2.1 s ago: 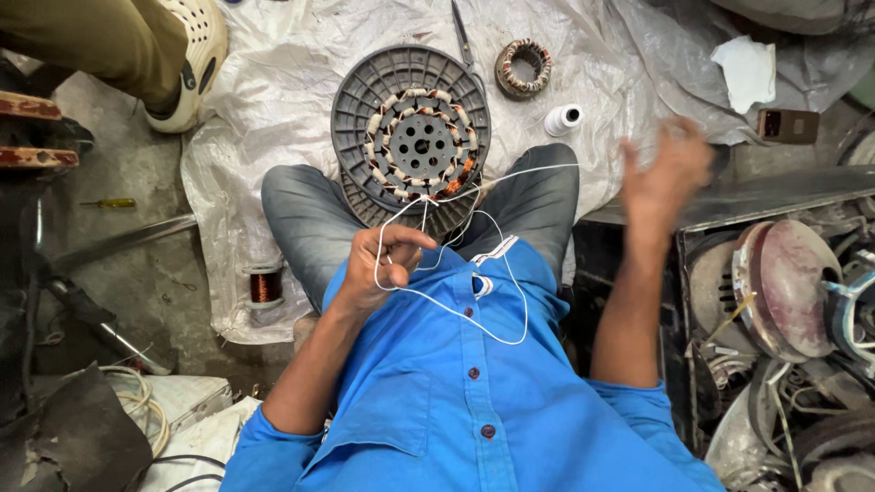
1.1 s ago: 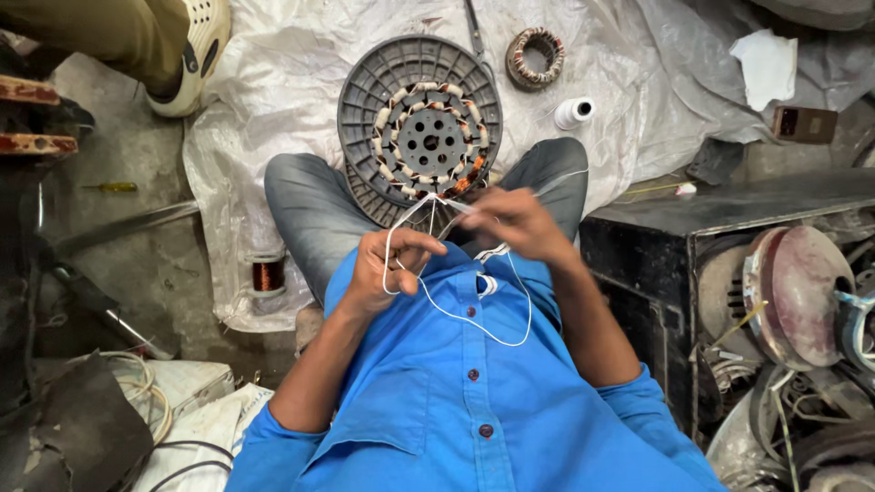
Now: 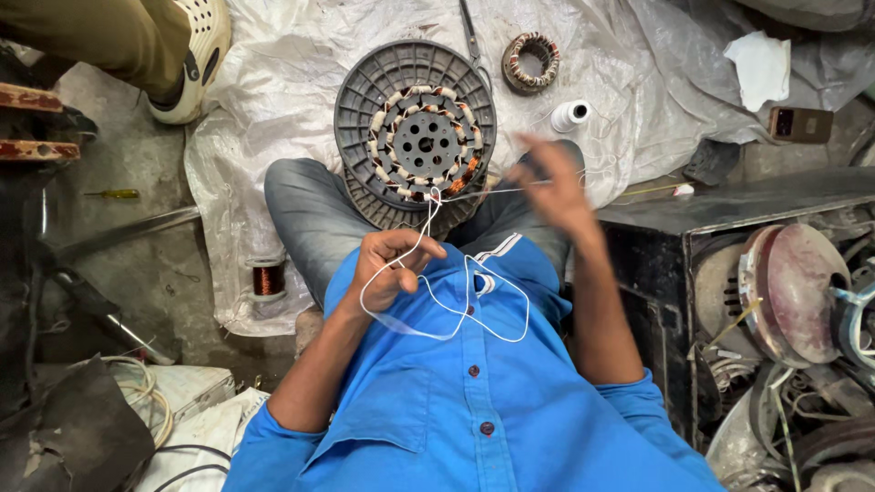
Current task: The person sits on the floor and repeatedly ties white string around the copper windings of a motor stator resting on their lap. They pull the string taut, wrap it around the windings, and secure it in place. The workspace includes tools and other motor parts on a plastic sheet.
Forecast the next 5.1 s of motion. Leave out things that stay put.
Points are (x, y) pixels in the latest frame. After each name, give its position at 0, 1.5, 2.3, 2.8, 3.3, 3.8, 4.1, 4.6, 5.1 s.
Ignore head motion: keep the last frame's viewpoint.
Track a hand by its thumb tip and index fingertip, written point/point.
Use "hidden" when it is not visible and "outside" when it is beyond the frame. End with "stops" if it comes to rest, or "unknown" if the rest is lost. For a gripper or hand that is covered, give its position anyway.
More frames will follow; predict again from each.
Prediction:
white string: (437, 294) (415, 224) (440, 215) (433, 185) (435, 200) (436, 197) (436, 200) (439, 177) (436, 180)
left hand: (405, 287)/(439, 254) (392, 245)/(436, 257) (417, 194)/(419, 165) (404, 194)/(393, 185) (426, 208)/(419, 194) (438, 234)/(435, 217) (412, 187)/(418, 174) (416, 216)/(418, 201) (413, 222)/(428, 206)
right hand: (512, 180)/(526, 152) (461, 230)/(458, 212) (451, 230)/(458, 222) (460, 231)/(465, 226) (453, 234)/(460, 229) (453, 233)/(459, 228) (449, 231)/(454, 225) (458, 226)/(462, 222) (450, 229)/(455, 226)

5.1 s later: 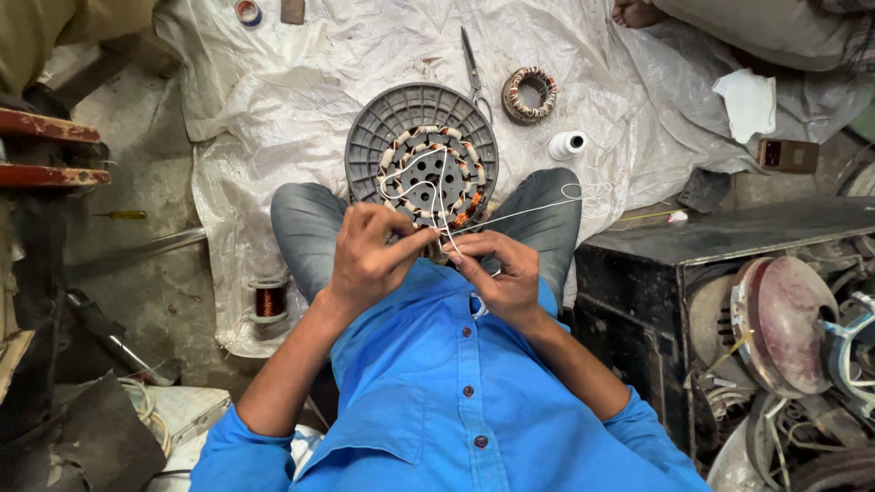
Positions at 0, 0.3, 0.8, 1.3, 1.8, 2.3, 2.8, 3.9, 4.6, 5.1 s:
white string: (440, 208) (434, 205) (442, 201) (430, 182) (430, 183) (425, 187) (430, 197) (458, 294) (455, 270) (439, 267)
left hand: (418, 247)/(433, 232) (425, 245)/(434, 229) (423, 241)/(436, 225) (426, 239)/(439, 225) (432, 235)/(439, 222) (442, 234)/(436, 217) (442, 233)/(436, 219) (443, 227)/(436, 212) (440, 229)/(436, 211) (437, 234)/(431, 222)
right hand: (453, 254)/(458, 251) (451, 242)/(457, 235) (453, 247)/(461, 240) (439, 201)/(450, 198) (438, 197)/(447, 194) (440, 201)/(446, 192) (454, 252)/(461, 235) (471, 385)/(466, 357) (457, 286)/(456, 286) (445, 281)/(440, 288)

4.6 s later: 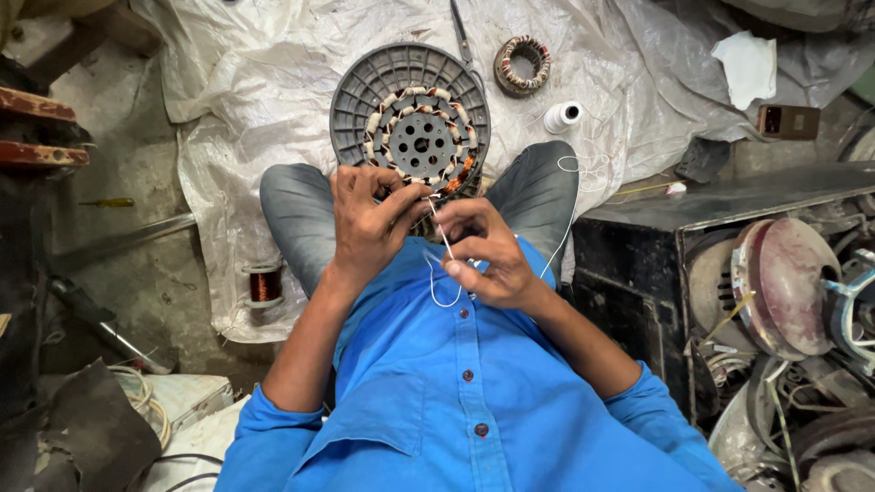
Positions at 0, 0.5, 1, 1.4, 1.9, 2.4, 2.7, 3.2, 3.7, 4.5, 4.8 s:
white string: (446, 249) (429, 246) (426, 239) (438, 280) (495, 255) (521, 197) (502, 211) (464, 215) (438, 252) (416, 256) (386, 235)
left hand: (429, 207)/(424, 188) (426, 212)/(418, 200) (422, 210)/(422, 200) (433, 251)/(432, 236) (442, 252)/(447, 232) (432, 261)/(437, 239) (406, 252)/(405, 228) (361, 260)/(365, 248) (390, 273)/(395, 272) (385, 267)/(393, 268) (334, 251)/(297, 221)
right hand: (447, 265)/(446, 265) (435, 260)/(431, 268) (423, 271)/(425, 280) (445, 294)/(455, 291) (536, 249)/(530, 247) (580, 174)/(586, 168) (533, 207)/(535, 199) (544, 198)/(546, 189) (466, 249)/(471, 238) (461, 259)/(462, 248) (489, 251)/(490, 241)

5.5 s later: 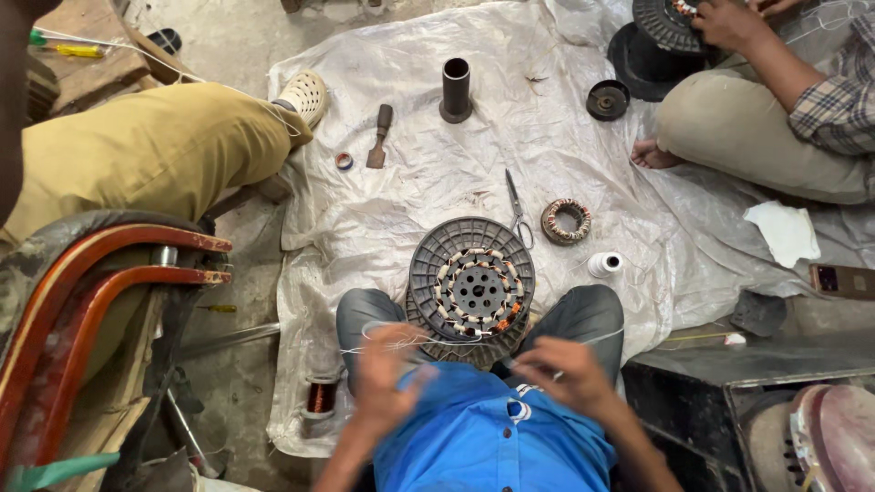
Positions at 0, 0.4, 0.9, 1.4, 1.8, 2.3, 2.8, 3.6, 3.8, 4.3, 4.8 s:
white string: (431, 342) (435, 358) (395, 354) (422, 346) (399, 354) (398, 355) (388, 346) (381, 340) stops
left hand: (429, 374)/(412, 337) (408, 366)/(414, 358) (483, 413)/(477, 385) (401, 350)/(390, 328) (464, 369)/(472, 359) (505, 418)/(507, 407) (480, 372)/(486, 353) (464, 340)/(461, 330) (473, 344)/(469, 335) (458, 343)/(455, 332) (461, 344)/(458, 332)
right hand: (520, 374)/(521, 366) (536, 367)/(539, 360) (486, 399)/(487, 388) (542, 357)/(543, 347) (522, 363)/(520, 352) (586, 312)/(582, 300) (536, 325)/(539, 306) (507, 359)/(509, 343) (508, 346)/(511, 335) (508, 312)/(510, 306) (506, 302)/(505, 296)

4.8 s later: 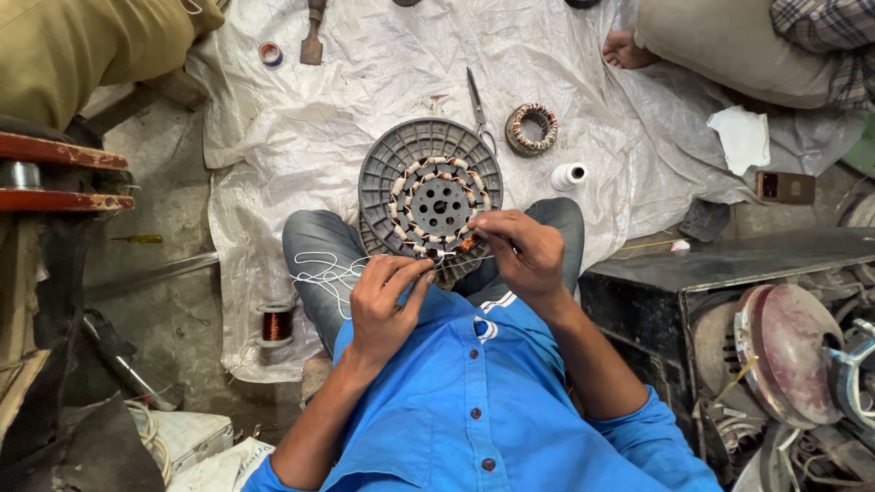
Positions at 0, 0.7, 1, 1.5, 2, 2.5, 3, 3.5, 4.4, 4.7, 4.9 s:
white string: (335, 276) (334, 282) (346, 274) (365, 280) (377, 281) (375, 286) (400, 290) (434, 311) (453, 327) (461, 343) (461, 342)
left hand: (431, 275)/(428, 263) (438, 276)/(445, 265) (450, 280)/(447, 269) (471, 350)/(490, 313) (472, 367)/(495, 328) (461, 318)/(474, 314) (450, 319)/(465, 296) (462, 359)/(476, 352) (443, 337)/(462, 305) (459, 358)/(469, 354) (461, 396)/(469, 393)
right hand: (481, 228)/(481, 221) (453, 224)/(452, 211) (450, 301)/(451, 282) (496, 286)/(492, 273) (460, 283)/(449, 274) (499, 331)/(493, 330) (497, 354)/(497, 355) (459, 287)/(448, 282) (486, 355)/(475, 352) (488, 331)/(488, 333) (456, 286)/(445, 278)

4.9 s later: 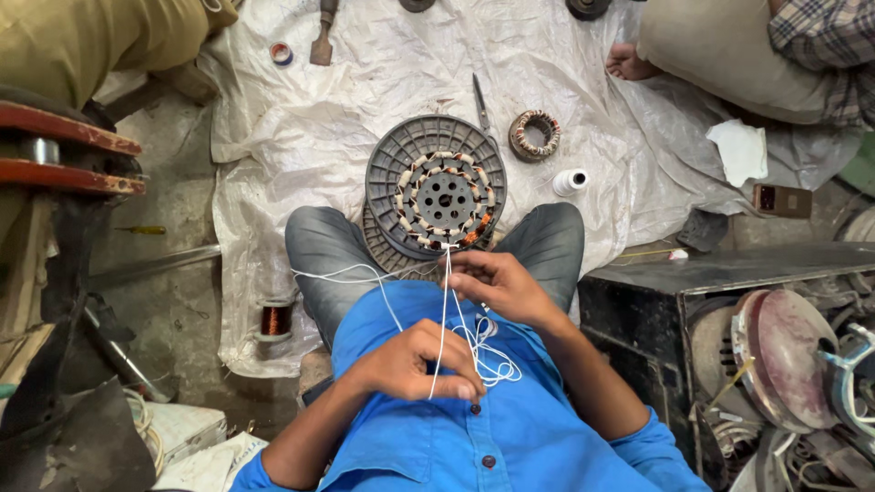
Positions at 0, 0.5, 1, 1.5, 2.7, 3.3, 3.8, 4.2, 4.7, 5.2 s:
white string: (465, 335) (461, 343) (470, 344) (476, 344) (479, 350) (480, 344) (475, 349) (482, 346) stops
left hand: (464, 387)/(473, 384) (453, 326)/(471, 321) (452, 326)/(470, 297) (448, 344)/(470, 361) (458, 360)/(472, 359) (460, 383)/(475, 377) (454, 333)/(472, 309) (458, 331)/(467, 340) (446, 299)/(454, 286) (474, 325)/(478, 310)
right hand: (460, 279)/(450, 272) (500, 376)/(494, 368) (473, 313)/(467, 308) (466, 269)/(458, 270) (479, 301)/(474, 301) (465, 287)/(458, 298) (472, 327)/(469, 328) (478, 264)/(480, 279) (470, 310)/(467, 304) (544, 427)/(529, 415)

